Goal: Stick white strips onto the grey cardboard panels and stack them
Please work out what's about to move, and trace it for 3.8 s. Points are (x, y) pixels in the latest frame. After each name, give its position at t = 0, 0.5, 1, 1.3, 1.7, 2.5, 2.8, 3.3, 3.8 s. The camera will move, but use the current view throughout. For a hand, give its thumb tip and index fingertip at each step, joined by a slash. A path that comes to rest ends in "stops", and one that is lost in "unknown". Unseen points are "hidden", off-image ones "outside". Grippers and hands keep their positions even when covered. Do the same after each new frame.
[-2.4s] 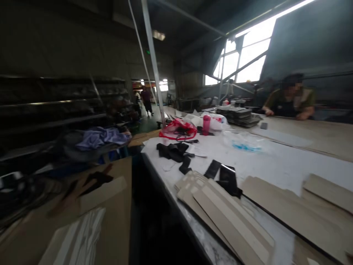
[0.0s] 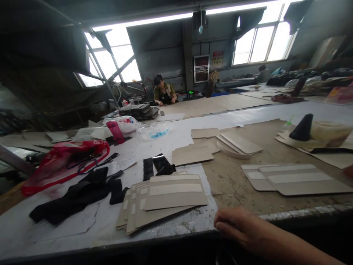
grey cardboard panel: hidden (215, 192) (243, 192) stops
bunch of white strips: hidden (258, 226) (224, 200) (224, 207) (227, 206) (239, 216) (214, 216) (208, 211) (211, 209)
single white strip: hidden hidden hidden hidden hidden (257, 190) (240, 170) (232, 178) (232, 178)
right hand: (217, 225)/(221, 237) (257, 179)/(247, 195) (268, 181)/(266, 187) (275, 181)/(270, 177) (229, 190)/(236, 204) (249, 165)/(245, 167) (237, 168)/(237, 177) (220, 179)/(223, 184) (220, 178)/(222, 184)

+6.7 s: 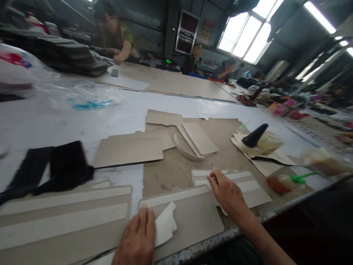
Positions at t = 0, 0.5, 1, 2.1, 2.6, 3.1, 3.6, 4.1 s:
grey cardboard panel: (182, 219) (182, 219) (182, 219) (182, 219) (179, 220) (193, 234) outside outside
bunch of white strips: (146, 237) (157, 232) (156, 232) (128, 257) (138, 222) (153, 232) (181, 252) (195, 264)
single white strip: (176, 197) (175, 197) (177, 197) (174, 196) (178, 195) (190, 197) hidden hidden
left hand: (142, 230)/(153, 212) (141, 228)/(150, 211) (139, 230)/(150, 212) (144, 233)/(153, 214) (135, 222)/(142, 208) unknown
right hand: (210, 178)/(211, 180) (205, 201)/(202, 190) (199, 208)/(195, 193) (178, 214)/(167, 200) (211, 198)/(211, 197) (229, 207)/(228, 207) outside/(229, 262) outside

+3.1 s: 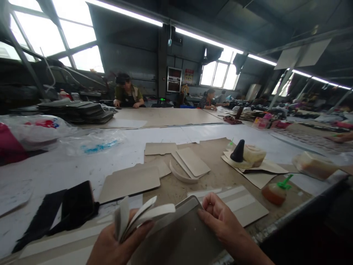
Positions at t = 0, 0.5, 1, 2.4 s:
grey cardboard panel: (176, 237) (183, 264) outside (173, 256)
bunch of white strips: (149, 248) (165, 246) (174, 251) (113, 258)
single white strip: (174, 208) hidden hidden (173, 221)
right hand: (198, 209)/(204, 212) (193, 235)/(190, 238) (185, 239)/(196, 257) (206, 212)/(203, 206)

